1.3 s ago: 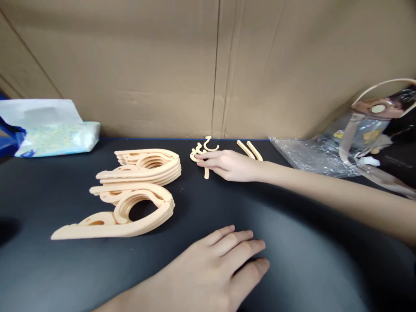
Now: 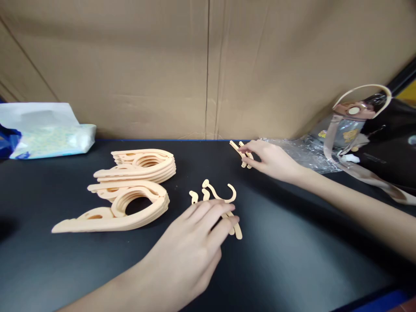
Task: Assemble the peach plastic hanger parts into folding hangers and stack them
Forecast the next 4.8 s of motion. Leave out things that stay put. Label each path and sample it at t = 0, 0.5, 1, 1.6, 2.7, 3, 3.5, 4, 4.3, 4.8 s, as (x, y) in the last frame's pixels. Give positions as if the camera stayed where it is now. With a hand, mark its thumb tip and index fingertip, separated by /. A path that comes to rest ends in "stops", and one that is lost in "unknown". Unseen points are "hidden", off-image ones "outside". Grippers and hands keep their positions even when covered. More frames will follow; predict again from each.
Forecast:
peach C-shaped hanger hook: (221, 198) (230, 207) (246, 228) stops
peach hanger arm with notched head: (213, 213) (225, 226) (236, 249) (236, 249) (232, 244) stops
peach hanger arm with notched head: (228, 213) (233, 223) (246, 246) (246, 246) stops
curved peach hanger bar: (240, 152) (233, 172) (236, 181) (233, 183) (235, 187) (236, 186) (231, 187) (230, 195) (231, 199) (215, 223)
curved peach hanger bar: (247, 152) (247, 152) (247, 154) (233, 178) (239, 181) (239, 181) (241, 179) (242, 180) stops
left hand: (211, 235)/(238, 223) (205, 226)/(230, 212) (211, 245)/(245, 230) (213, 244)/(245, 230) (212, 210)/(216, 197) (213, 210)/(213, 197) (204, 205)/(211, 194) (194, 205)/(209, 195) (215, 211)/(213, 200) (220, 226)/(222, 225)
right hand: (243, 158)/(239, 155) (240, 179)/(232, 178) (244, 167)/(243, 163) (240, 192)/(229, 180) (247, 185)/(235, 177) (253, 181)/(247, 183) (257, 181)/(257, 184) (252, 192)/(250, 189) (250, 196)/(244, 195) (256, 195)/(266, 212)

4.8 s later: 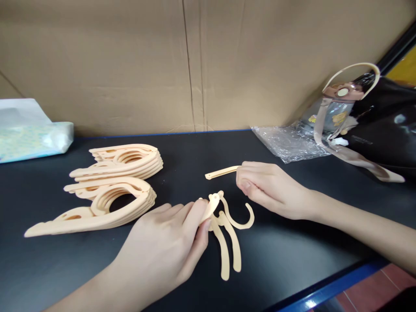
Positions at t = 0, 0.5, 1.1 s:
peach C-shaped hanger hook: (236, 224) (236, 213) (231, 201)
curved peach hanger bar: (203, 215) (193, 218) (195, 223)
left hand: (204, 218)/(208, 216) (196, 220)/(199, 228) (210, 221)/(202, 230)
right hand: (240, 184)/(250, 200) (230, 201)/(231, 201) (234, 205)/(234, 214)

